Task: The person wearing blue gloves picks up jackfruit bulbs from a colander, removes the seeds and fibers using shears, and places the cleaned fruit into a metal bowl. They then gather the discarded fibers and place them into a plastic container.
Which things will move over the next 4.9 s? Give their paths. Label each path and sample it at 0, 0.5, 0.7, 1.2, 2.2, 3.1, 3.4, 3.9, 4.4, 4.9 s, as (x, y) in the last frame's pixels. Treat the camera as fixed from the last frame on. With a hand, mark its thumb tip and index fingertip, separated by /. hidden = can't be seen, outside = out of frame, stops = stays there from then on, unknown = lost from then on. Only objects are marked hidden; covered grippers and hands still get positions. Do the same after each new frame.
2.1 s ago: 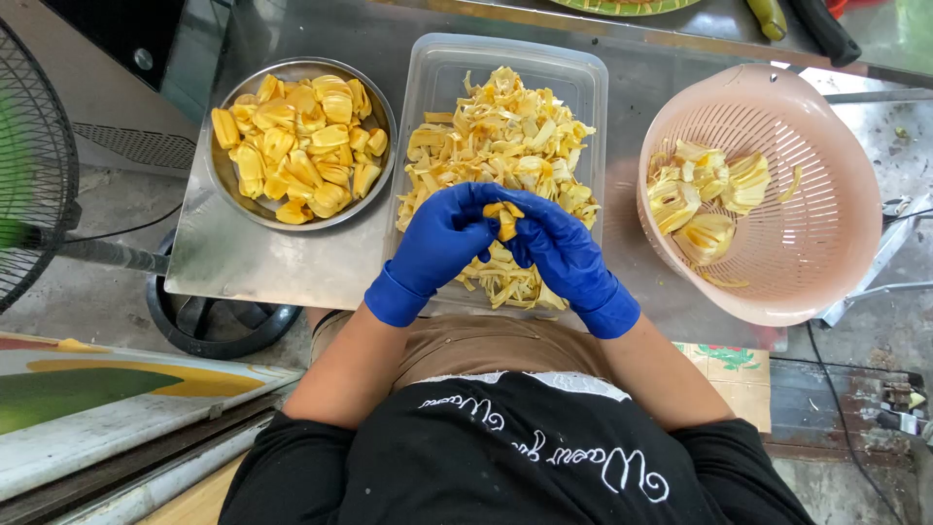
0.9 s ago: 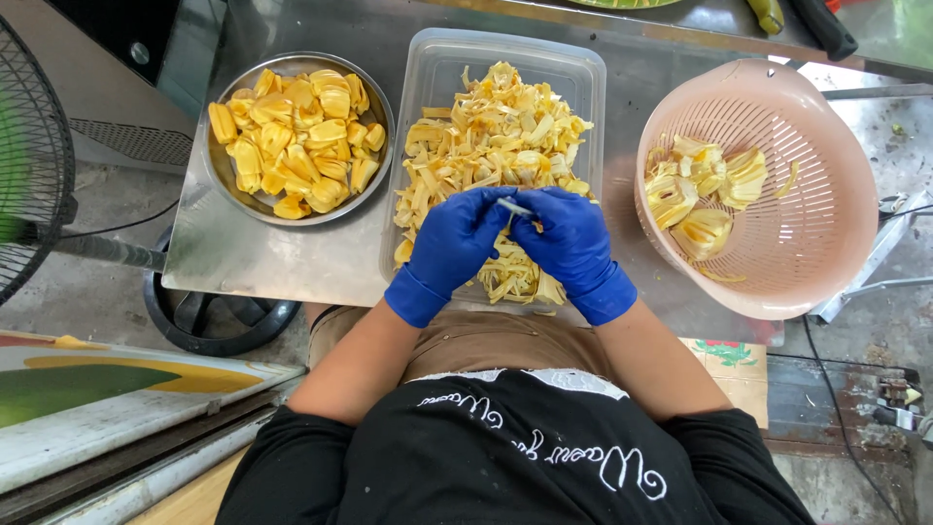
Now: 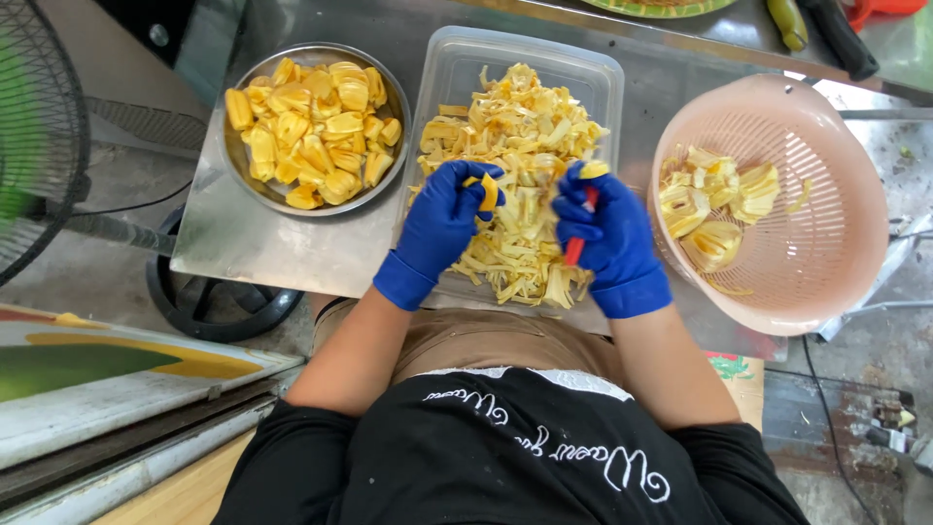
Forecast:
small red-handled knife: (579, 233) (587, 189) (603, 185) (641, 237) hidden hidden (802, 169) (637, 217) (619, 230) (721, 260)
small deep-yellow jackfruit bulb: (485, 190) (307, 107) (325, 108) hidden hidden hidden hidden hidden hidden hidden
fibrous jackfruit chunk: (682, 207) (682, 207) (682, 207) (682, 207) (682, 207) (706, 167) (740, 173) (593, 211) (591, 223) (742, 191)
pale yellow jackfruit bulb: hidden hidden hidden hidden hidden hidden hidden (566, 208) (550, 210) (502, 167)
left hand: (480, 186)/(489, 173) (318, 115)/(314, 93) (341, 129)/(324, 101) (357, 119)/(346, 96) (405, 213)/(406, 193) (426, 239)/(429, 215) (490, 244)/(493, 191) (589, 241)/(586, 167) (565, 236)/(575, 191) (500, 180)/(528, 144)
right hand: (584, 172)/(578, 178) (573, 190)/(555, 159) (567, 187)/(565, 149) (604, 233)/(605, 192) (703, 210)/(713, 181) (705, 178)/(723, 146) (744, 186)/(743, 153) (574, 242)/(581, 186) (590, 236)/(580, 204) (736, 186)/(726, 180)

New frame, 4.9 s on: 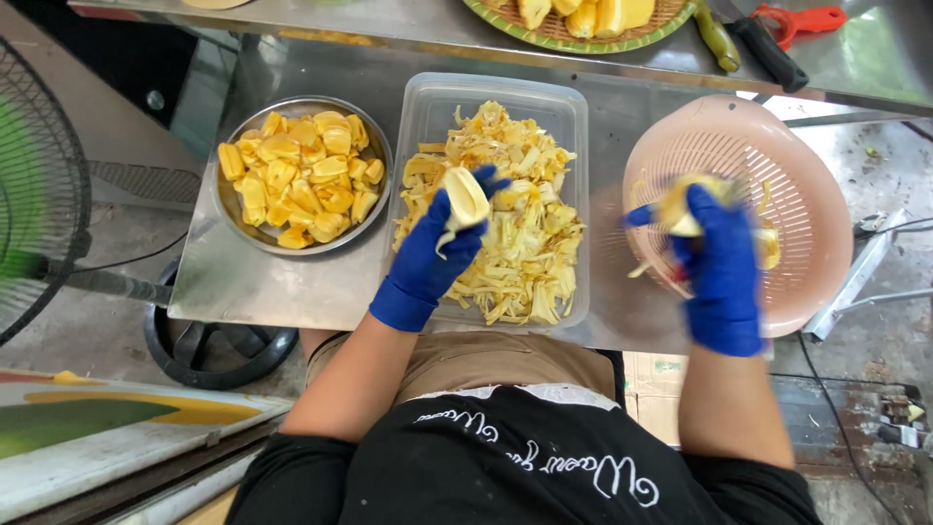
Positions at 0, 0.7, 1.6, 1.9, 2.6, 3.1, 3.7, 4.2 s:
small red-handled knife: (678, 270) hidden (496, 250) (502, 247) hidden hidden (486, 201) (498, 189)
fibrous jackfruit chunk: (688, 204) (654, 249) stops
pale yellow jackfruit bulb: (464, 197) (475, 235) (473, 238) (475, 241) (474, 244) (439, 223) stops
left hand: (461, 209)/(487, 174) (502, 255)/(488, 213) (488, 257)/(480, 217) (492, 254)/(484, 218) (501, 263)/(485, 217) (474, 229)/(456, 190) (470, 224)/(447, 184) (470, 228)/(446, 185)
right hand: (682, 200)/(675, 195) (535, 262)/(514, 224) (500, 261)/(489, 203) (503, 250)/(485, 191) (517, 243)/(501, 217) (550, 178)/(536, 162) (493, 227)/(478, 193) (507, 216)/(495, 186)

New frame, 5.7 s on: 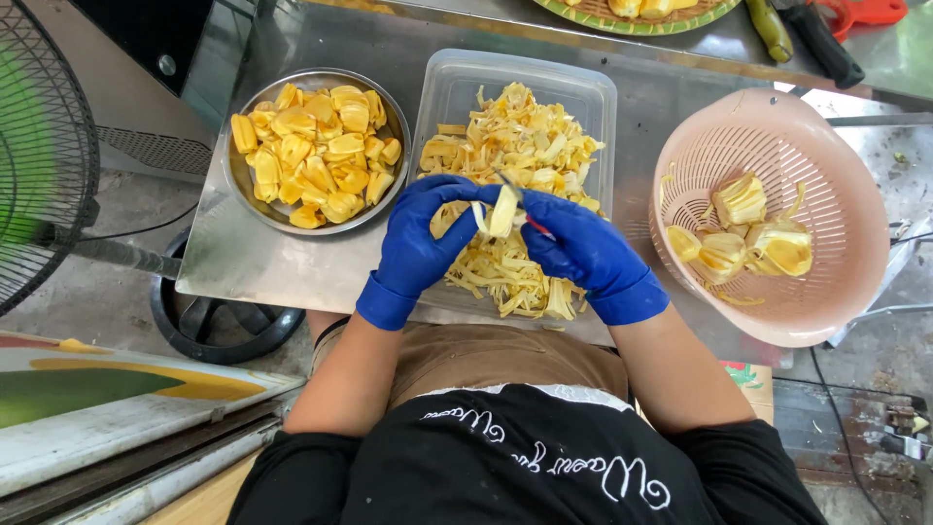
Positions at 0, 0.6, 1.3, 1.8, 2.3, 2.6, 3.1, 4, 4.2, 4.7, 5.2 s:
small red-handled knife: (528, 216) hidden hidden (514, 218) (545, 190) (561, 175) (574, 156) (638, 276) (584, 249) (543, 243) (578, 179)
pale yellow jackfruit bulb: (449, 220) hidden hidden hidden (430, 283) (430, 283) (430, 283) (471, 242) (482, 228) (506, 230) (498, 212)
small pale jackfruit strip: (501, 213) (460, 190) (472, 204) (472, 213) (397, 168) (365, 149) (370, 151) (385, 157) stops
left hand: (476, 219)/(470, 195) (474, 202)/(480, 182) (480, 214)/(491, 195) (473, 210)/(503, 202) (462, 221)/(473, 210) (369, 157)/(366, 143) (372, 189)/(356, 143) (481, 267)/(467, 221) (491, 247)/(481, 202) (520, 247)/(500, 203) (514, 239)/(492, 188)
right hand: (537, 198)/(509, 213) (512, 202)/(494, 163) (505, 221)/(491, 194) (524, 209)/(498, 206) (539, 190)/(533, 150) (544, 185)/(542, 166) (571, 183)/(560, 142) (616, 278)/(631, 267) (566, 254)/(561, 218) (558, 245)/(538, 218) (580, 210)/(568, 180)

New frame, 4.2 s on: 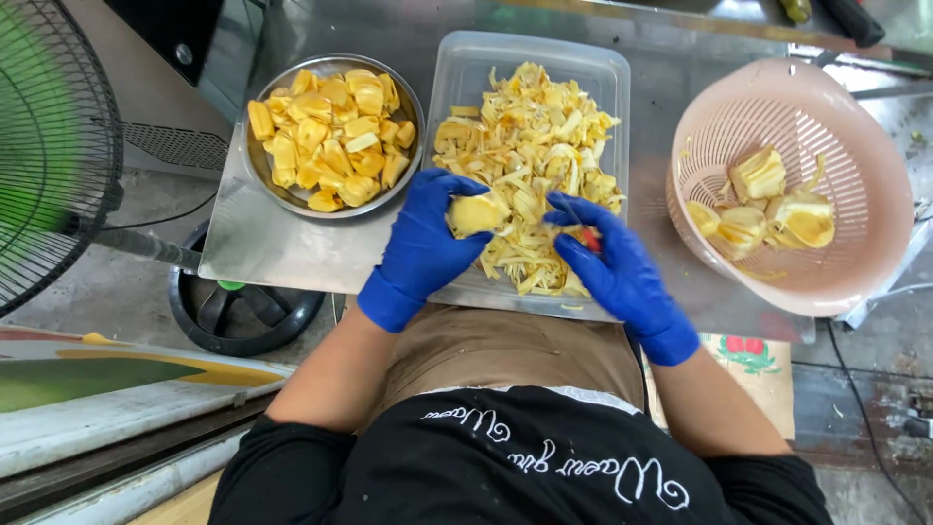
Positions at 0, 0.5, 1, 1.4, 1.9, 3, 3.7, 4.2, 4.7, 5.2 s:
small red-handled knife: (583, 233) (543, 229) (576, 162) (561, 207) (507, 225) (480, 200) hidden hidden (560, 194) (565, 207)
pale yellow jackfruit bulb: (475, 214) (500, 215) (488, 197) (492, 211) (494, 204) (490, 214) (496, 210) (484, 225) (511, 199) (514, 204)
left hand: (489, 234)/(476, 189) (518, 233)/(496, 190) (510, 225)/(485, 174) (469, 202)/(505, 172) (501, 213)/(480, 165) (492, 217)/(475, 177) (495, 211)/(489, 165) (470, 197)/(506, 170) (515, 234)/(499, 159) (509, 234)/(504, 182)
right hand: (565, 238)/(559, 202) (557, 230)/(537, 203) (579, 194)/(567, 163) (540, 206)/(549, 188) (521, 239)/(521, 177) (508, 228)/(495, 174) (537, 207)/(525, 188) (572, 153)/(557, 136) (524, 201)/(521, 159) (516, 232)/(537, 195)

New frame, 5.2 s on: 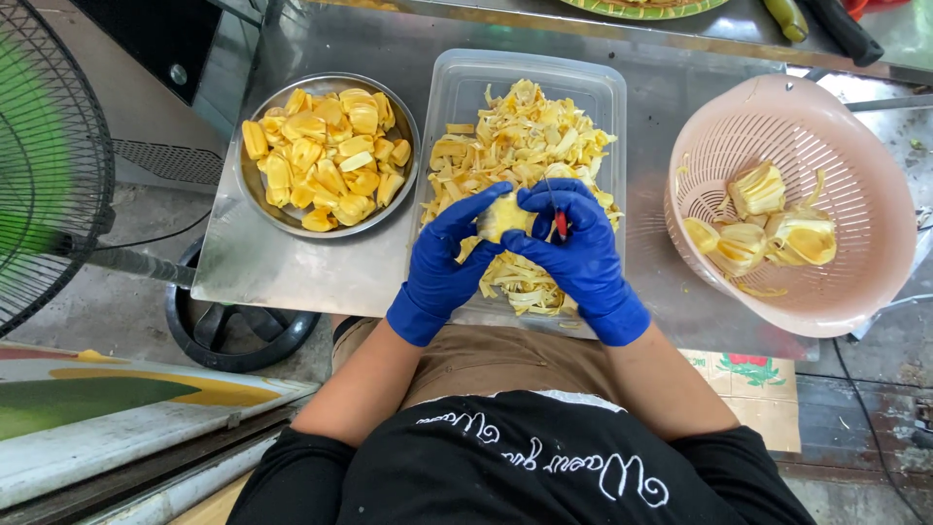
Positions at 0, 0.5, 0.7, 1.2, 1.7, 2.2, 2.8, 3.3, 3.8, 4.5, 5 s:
small red-handled knife: (558, 219) (563, 226) (563, 235) (560, 217) (594, 200) (542, 221) (476, 247) (461, 238) (499, 249) hidden hidden
pale yellow jackfruit bulb: (506, 217) (514, 221) (509, 217) (500, 214) (449, 204) (469, 222) (461, 219) (471, 232) (470, 243) (477, 247) (472, 229)
left hand: (503, 246)/(497, 195) (511, 248)/(496, 226) (515, 246)/(493, 185) (504, 242)/(491, 180) (477, 226)/(473, 179) (496, 247)/(476, 188) (491, 233)/(477, 189) (501, 254)/(495, 210) (495, 258)/(476, 214) (491, 273)/(481, 228) (496, 254)/(483, 168)
right hand: (509, 244)/(530, 207) (502, 256)/(543, 219) (507, 244)/(548, 233) (508, 241)/(528, 221) (540, 220)/(558, 209) (559, 184)/(538, 175) (501, 263)/(492, 209) (493, 257)/(480, 205) (500, 258)/(481, 207) (517, 260)/(479, 214) (557, 208)/(527, 159)

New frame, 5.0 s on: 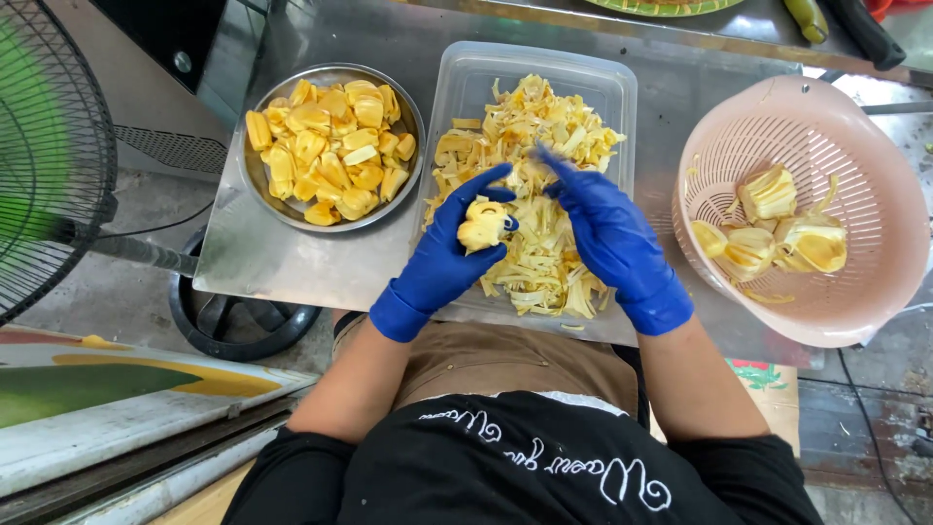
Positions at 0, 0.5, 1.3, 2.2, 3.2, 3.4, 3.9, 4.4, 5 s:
small red-handled knife: hidden (539, 203) (584, 214) (543, 209) (556, 214) (528, 230) (521, 230) (510, 237) (507, 225)
pale yellow jackfruit bulb: (483, 226) (502, 248) (482, 219) (480, 232) (477, 223) (488, 231) stops
left hand: (506, 251)/(496, 164) (509, 276)/(517, 203) (511, 242)/(490, 203) (511, 258)/(491, 215) (455, 192)/(509, 200) (468, 200)/(510, 220) (513, 248)/(483, 198) (501, 253)/(490, 199) (504, 251)/(487, 194)
right hand: (569, 206)/(541, 156) (524, 221)/(514, 220) (550, 213)/(547, 208) (532, 219)/(545, 210) (521, 226)/(525, 196) (502, 256)/(506, 210) (525, 253)/(510, 207) (520, 259)/(508, 217) (511, 248)/(502, 196)

